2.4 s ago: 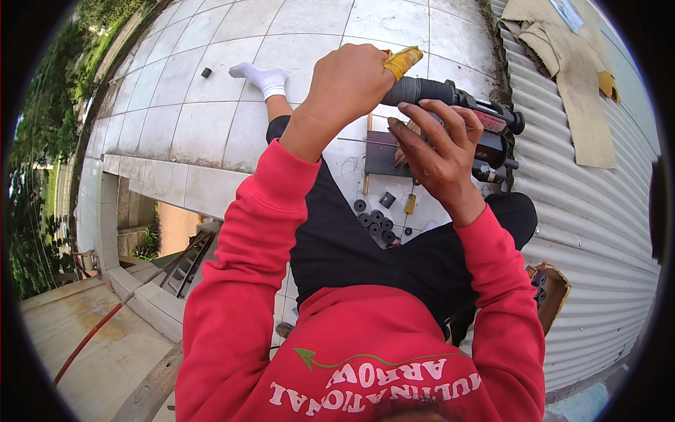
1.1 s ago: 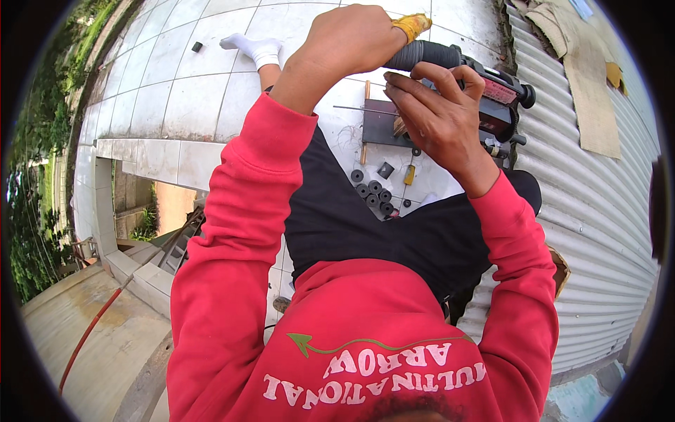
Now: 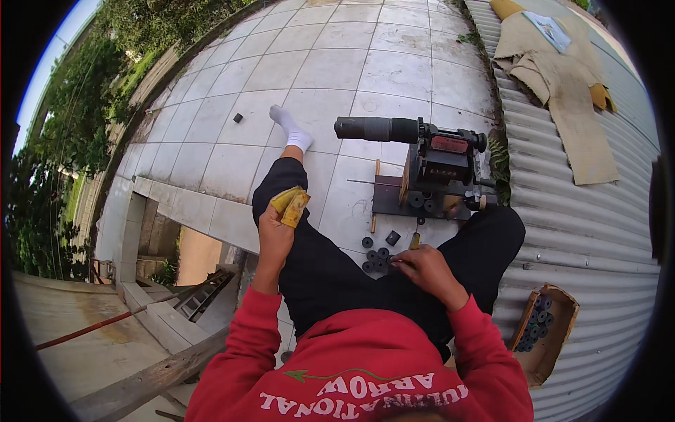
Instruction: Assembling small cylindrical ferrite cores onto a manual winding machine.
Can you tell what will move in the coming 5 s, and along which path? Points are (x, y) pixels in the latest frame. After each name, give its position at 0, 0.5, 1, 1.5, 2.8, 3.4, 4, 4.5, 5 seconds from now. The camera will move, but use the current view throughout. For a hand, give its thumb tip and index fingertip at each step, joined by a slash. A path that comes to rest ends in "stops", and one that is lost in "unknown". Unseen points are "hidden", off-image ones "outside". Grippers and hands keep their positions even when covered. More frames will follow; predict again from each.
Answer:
black thread spool: (392, 238) (392, 238) (396, 241) (385, 245) (385, 251) (376, 246) (367, 242) stops
left hand: (299, 204)/(299, 192) (342, 194)/(342, 189) (341, 203)/(347, 203) (338, 288)/(343, 279) (334, 304)/(351, 292) (333, 305)/(348, 294) (335, 295)/(347, 285) (352, 256)/(353, 251) (262, 149)/(263, 141)
right hand: (398, 264)/(400, 261) (446, 211)/(449, 220) (395, 237)/(401, 231) (385, 253)/(385, 237) (386, 252)/(400, 255) (373, 242)/(386, 243) (369, 253)/(375, 248) (382, 284)/(382, 271) (421, 293)/(419, 290)

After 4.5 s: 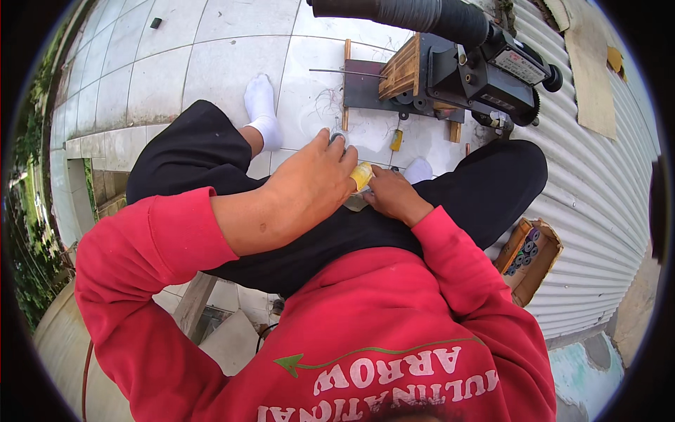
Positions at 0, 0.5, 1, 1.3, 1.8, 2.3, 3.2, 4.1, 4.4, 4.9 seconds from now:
purple thread spool: hidden hidden hidden hidden (544, 240) (530, 233) (518, 212) (322, 120) (305, 108) (279, 89)
left hand: (332, 186)/(331, 174) (183, 49)/(183, 39) (221, 57)/(219, 44) (231, 50)/(229, 36) (239, 36)/(242, 21) (257, 31)/(261, 14) (257, 38)/(255, 23) (200, 80)/(197, 66) (222, 62)/(214, 46) (332, 218)/(338, 190)
right hand: (363, 196)/(361, 178) (420, 224)/(416, 217) (486, 171)/(502, 150) (500, 162)/(521, 145) (510, 232)/(523, 222) (524, 236)/(539, 226) (511, 227)/(525, 198) (342, 133)/(329, 116) (332, 122)/(320, 113) (279, 98)/(278, 85)

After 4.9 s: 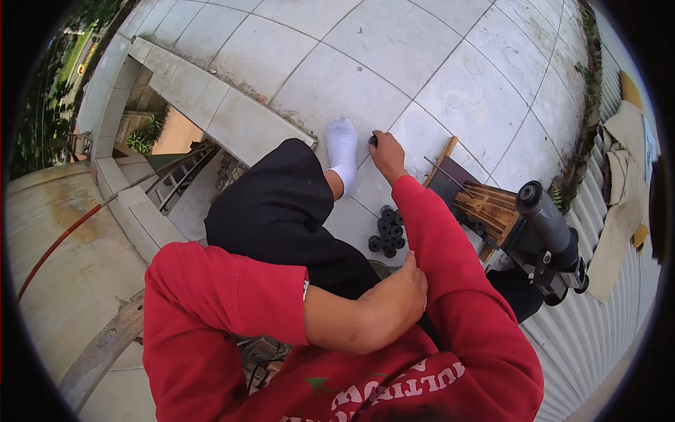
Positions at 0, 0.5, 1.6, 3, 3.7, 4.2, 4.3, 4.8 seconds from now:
purple thread spool: (374, 140) (352, 103) stops
dark thread spool: hidden hidden hidden (436, 237) (334, 117) stops
dark grey thread spool: hidden hidden hidden (415, 252) (328, 131) stops
left hand: (394, 304)/(406, 282) (386, 294)/(395, 273) (392, 278)/(402, 263) (362, 355)/(371, 338) (393, 327)/(420, 306) (373, 298)/(387, 276) (368, 275)/(383, 251) (285, 155)/(293, 151)
right hand: (369, 147)/(373, 134) (367, 153)/(374, 137) (482, 360)/(499, 353) (417, 272)/(424, 246) (334, 142)/(325, 122) (411, 261)/(409, 243) (439, 297)/(443, 285) (481, 358)/(499, 349)

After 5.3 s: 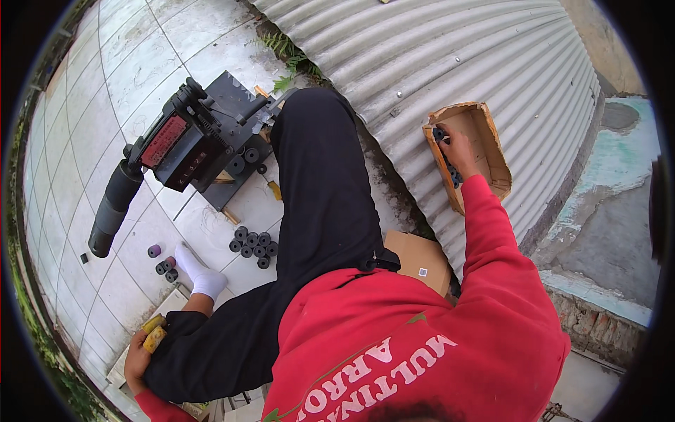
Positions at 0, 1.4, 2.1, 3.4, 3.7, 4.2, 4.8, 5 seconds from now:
dark thread spool: (161, 268) (161, 268) (161, 268) (156, 269) (153, 246) (162, 214) stops
blue thread spool: hidden (167, 244) (167, 252) hidden (156, 256) stops
left hand: (158, 338)/(158, 326) (213, 378)/(198, 374) (204, 361)/(195, 361) (189, 256)/(191, 255) (190, 242)/(192, 240) (192, 236)/(192, 234) (176, 264)/(177, 263) (181, 255)/(182, 252)
right hand: (440, 140)/(440, 121) (170, 248)/(164, 249) (172, 247)/(165, 245) (160, 263)/(154, 261) (151, 235)/(158, 237) (168, 217)/(156, 203) (168, 282)/(161, 273) (168, 274)/(160, 263)

